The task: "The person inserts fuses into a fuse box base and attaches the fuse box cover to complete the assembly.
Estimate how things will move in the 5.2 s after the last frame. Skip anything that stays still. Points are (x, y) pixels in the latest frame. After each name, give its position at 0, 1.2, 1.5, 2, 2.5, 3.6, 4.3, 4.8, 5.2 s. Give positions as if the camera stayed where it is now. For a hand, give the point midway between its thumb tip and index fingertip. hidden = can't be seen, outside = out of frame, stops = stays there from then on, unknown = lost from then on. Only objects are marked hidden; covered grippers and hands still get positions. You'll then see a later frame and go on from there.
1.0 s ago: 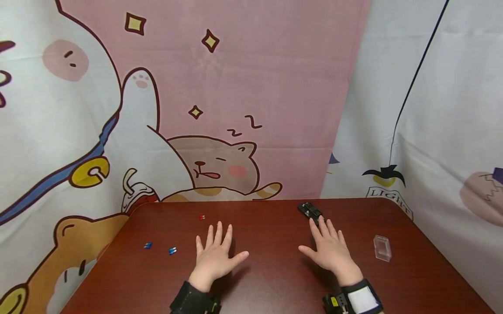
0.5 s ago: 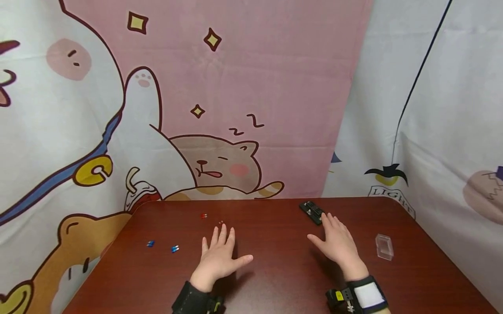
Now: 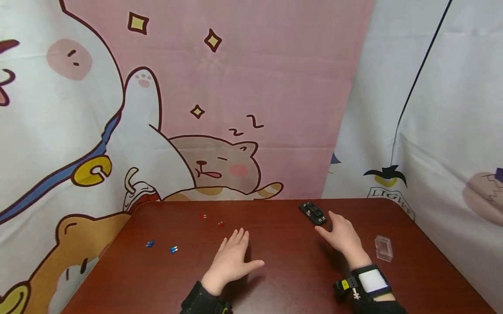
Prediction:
black fuse box base: (313, 213) (312, 211) (312, 211) (310, 212) (299, 216) (275, 232) (270, 243) stops
left hand: (254, 250) (265, 242) (268, 241) (271, 239) (270, 231) (266, 235) (259, 249) stops
right hand: (324, 223) (324, 224) (321, 222) (320, 222) (307, 225) (283, 238) (278, 247) stops

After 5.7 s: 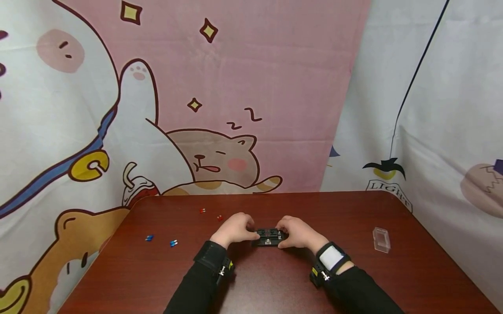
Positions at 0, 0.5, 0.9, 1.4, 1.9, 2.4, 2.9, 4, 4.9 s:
small red blade fuse: (219, 216) hidden hidden hidden hidden hidden hidden hidden (259, 218)
left hand: (255, 234) (240, 224) (229, 222) (219, 221) (217, 219) (217, 220) (219, 218) (236, 216) (257, 220)

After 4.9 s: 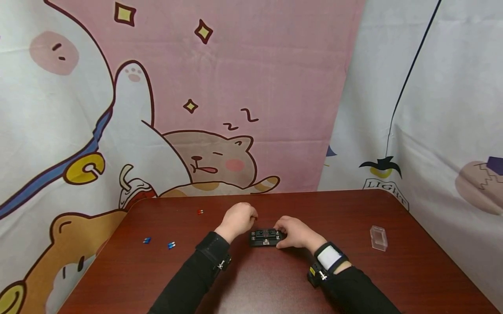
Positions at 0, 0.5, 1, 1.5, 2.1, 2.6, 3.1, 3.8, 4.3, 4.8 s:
small red blade fuse: (256, 218) (265, 223) hidden hidden hidden hidden hidden hidden hidden (271, 230)
left hand: (254, 221) (265, 226) (271, 229) (272, 230) (272, 230) (271, 231) (270, 232) (272, 233) (271, 232) (264, 230)

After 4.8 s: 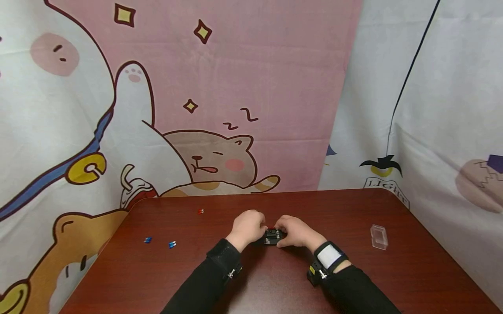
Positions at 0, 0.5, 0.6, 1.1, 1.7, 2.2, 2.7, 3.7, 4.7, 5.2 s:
small blue blade fuse: (172, 244) (172, 244) (172, 244) (172, 244) (172, 244) (172, 244) (175, 244) (175, 245) (179, 237) (194, 234)
left hand: (264, 229) (239, 222) (232, 221) (211, 227) (186, 234) (169, 238) (165, 242) (166, 245) (174, 237) (191, 233)

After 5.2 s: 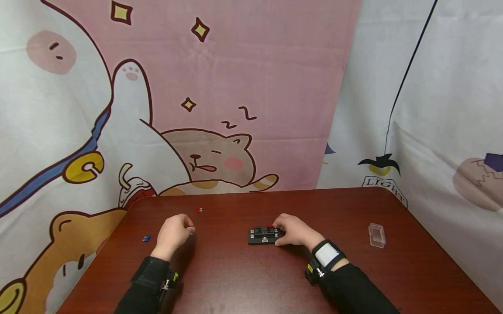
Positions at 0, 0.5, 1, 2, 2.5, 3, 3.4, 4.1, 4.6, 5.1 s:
small blue blade fuse: (193, 233) (211, 232) (231, 231) hidden hidden hidden hidden hidden hidden hidden
left hand: (189, 232) (209, 230) (230, 230) (266, 231) (271, 230) (273, 230) (273, 232) stops

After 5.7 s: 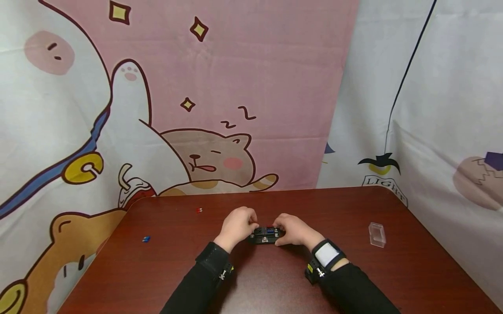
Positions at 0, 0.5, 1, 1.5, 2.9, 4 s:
left hand: (256, 227) (234, 226) (211, 226) (185, 225) (142, 235) (140, 236)

